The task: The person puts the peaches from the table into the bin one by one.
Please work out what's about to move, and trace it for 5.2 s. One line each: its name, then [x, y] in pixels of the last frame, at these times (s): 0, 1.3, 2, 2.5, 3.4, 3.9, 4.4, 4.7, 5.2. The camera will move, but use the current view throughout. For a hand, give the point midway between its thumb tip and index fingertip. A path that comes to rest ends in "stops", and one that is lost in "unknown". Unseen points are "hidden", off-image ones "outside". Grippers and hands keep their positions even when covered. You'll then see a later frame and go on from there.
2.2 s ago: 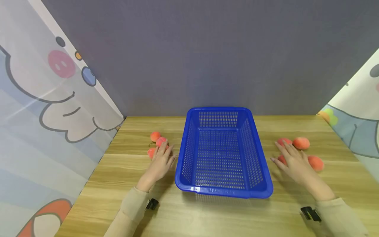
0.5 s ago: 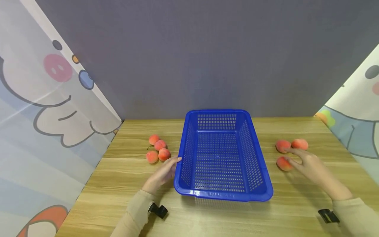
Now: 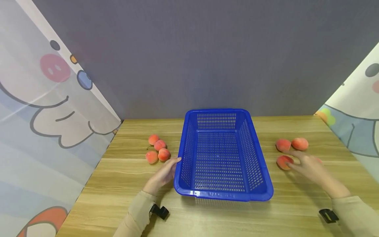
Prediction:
peach: [285, 162] [284, 162] [286, 154] [285, 138] [256, 120] [240, 117] [224, 114] [215, 116] [205, 122]
right hand: [290, 160] [284, 165] [284, 156] [286, 140] [256, 122] [239, 118] [223, 115] [212, 118] [202, 123]

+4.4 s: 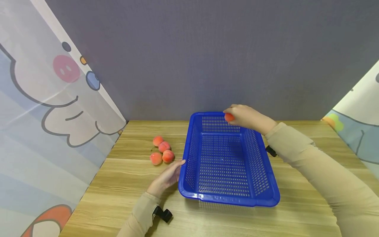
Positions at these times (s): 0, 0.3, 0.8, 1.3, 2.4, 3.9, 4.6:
peach: [230, 117] [220, 119] [209, 124] [205, 131] [204, 136] stops
right hand: [228, 118] [217, 120] [207, 126] [203, 132] [202, 137] [201, 137] [200, 133]

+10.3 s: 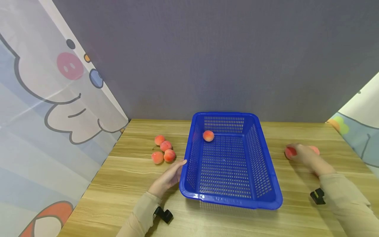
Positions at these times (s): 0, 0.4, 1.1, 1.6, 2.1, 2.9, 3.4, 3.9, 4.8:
peach: [291, 153] [291, 152] [291, 147] [291, 140] [287, 133] [272, 120] [255, 116] [238, 118] [215, 126]
right hand: [292, 153] [293, 154] [292, 149] [292, 140] [288, 132] [274, 120] [256, 116] [239, 118] [214, 129]

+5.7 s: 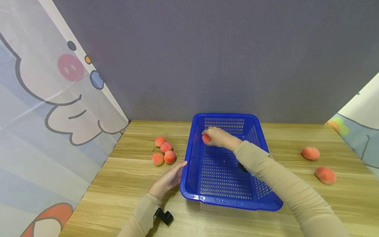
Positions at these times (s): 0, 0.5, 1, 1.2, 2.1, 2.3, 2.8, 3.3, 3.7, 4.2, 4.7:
peach: [207, 139] [206, 143] [205, 146] stops
right hand: [205, 140] [204, 145] [204, 148] [203, 150] [202, 151] [203, 151] [202, 153] [202, 152] [201, 146] [206, 134] [227, 121]

